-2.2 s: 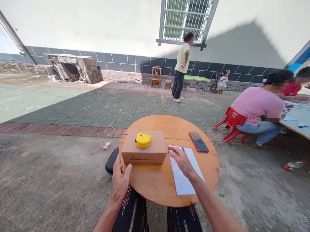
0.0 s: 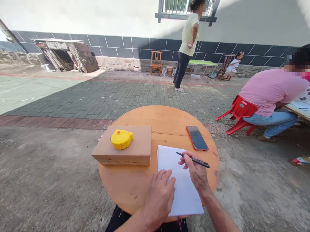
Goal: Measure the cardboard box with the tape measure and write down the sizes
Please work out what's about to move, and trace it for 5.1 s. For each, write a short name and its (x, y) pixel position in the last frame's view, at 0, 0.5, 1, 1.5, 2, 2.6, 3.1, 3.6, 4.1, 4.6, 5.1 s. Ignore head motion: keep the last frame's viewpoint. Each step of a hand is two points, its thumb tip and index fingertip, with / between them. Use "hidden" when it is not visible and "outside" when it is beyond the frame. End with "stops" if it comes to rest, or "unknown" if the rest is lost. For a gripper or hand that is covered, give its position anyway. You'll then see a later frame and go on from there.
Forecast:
black pen: (193, 160) (186, 151) (182, 152) stops
left hand: (170, 188)/(175, 182) (171, 174)/(174, 173) (172, 172)/(174, 168) stops
right hand: (185, 155)/(183, 155) (178, 150)/(176, 153) (175, 151)/(173, 154) stops

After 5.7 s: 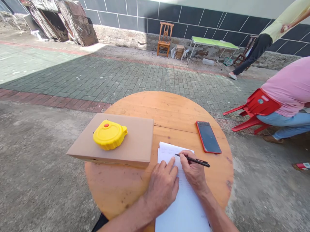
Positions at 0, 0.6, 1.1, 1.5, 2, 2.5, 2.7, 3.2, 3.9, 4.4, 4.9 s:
black pen: (193, 160) (196, 160) (193, 160) (192, 159) (196, 160) (194, 159) (194, 159) (193, 159) (196, 159) (196, 159) (199, 158)

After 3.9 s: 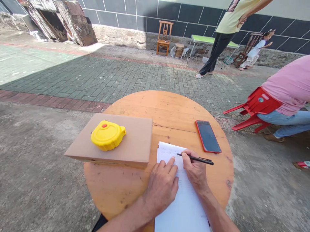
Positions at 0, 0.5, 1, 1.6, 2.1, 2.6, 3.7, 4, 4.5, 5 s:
black pen: (195, 159) (195, 158) (199, 158) (198, 157) (196, 157) (196, 157) (206, 157) (203, 172) (195, 174) (199, 176)
right hand: (184, 153)/(181, 156) (184, 153)/(181, 156) (186, 152)/(184, 155) (186, 152)/(184, 155) (185, 152)/(183, 155) (185, 152)/(182, 156) (194, 147)/(193, 144) (199, 163)/(193, 152) (198, 168)/(188, 161) (204, 168)/(192, 160)

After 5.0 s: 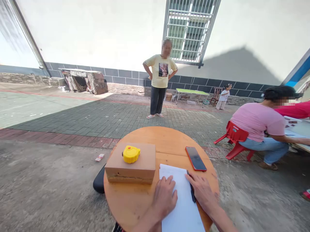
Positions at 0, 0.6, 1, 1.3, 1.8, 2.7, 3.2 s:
left hand: (174, 190)/(175, 187) (174, 192)/(175, 189) (175, 191)/(175, 188) (174, 191)/(175, 189) (174, 191)/(175, 189) (120, 221)/(125, 215) (101, 172)/(102, 164)
right hand: (194, 182)/(185, 177) (196, 179)/(187, 173) (179, 176)/(171, 173) (191, 171)/(185, 168) (196, 183)/(195, 180) (202, 184)/(200, 182) (150, 166)/(152, 156)

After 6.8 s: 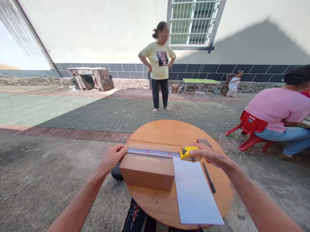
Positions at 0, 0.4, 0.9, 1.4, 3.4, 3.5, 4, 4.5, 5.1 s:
brown cardboard box: (148, 169) (148, 169) (148, 169) (149, 170) hidden (152, 154) (150, 152) stops
yellow tape measure: (190, 154) (190, 159) (180, 212) (138, 221) hidden (165, 209) (149, 176) (149, 182) (155, 200)
left hand: (130, 148)/(129, 152) (130, 148)/(129, 154) (130, 134)/(132, 137) (151, 144)/(151, 147) unknown
right hand: (190, 153)/(186, 152) (189, 162)/(178, 156) outside/(162, 184) (145, 217)/(135, 194) unknown

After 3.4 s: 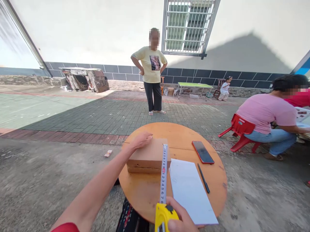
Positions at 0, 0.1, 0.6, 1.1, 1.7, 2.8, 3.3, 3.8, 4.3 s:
brown cardboard box: hidden (148, 156) (146, 155) (146, 155) (146, 155) (146, 155) (146, 155) (142, 153) (142, 152)
yellow tape measure: hidden (162, 210) (146, 178) (146, 185) (152, 202) (161, 194) (142, 147) (138, 146) (138, 146)
black pen: (203, 178) (203, 178) (203, 178) (203, 178) (203, 178) (203, 178) (203, 178) (203, 178) (202, 172)

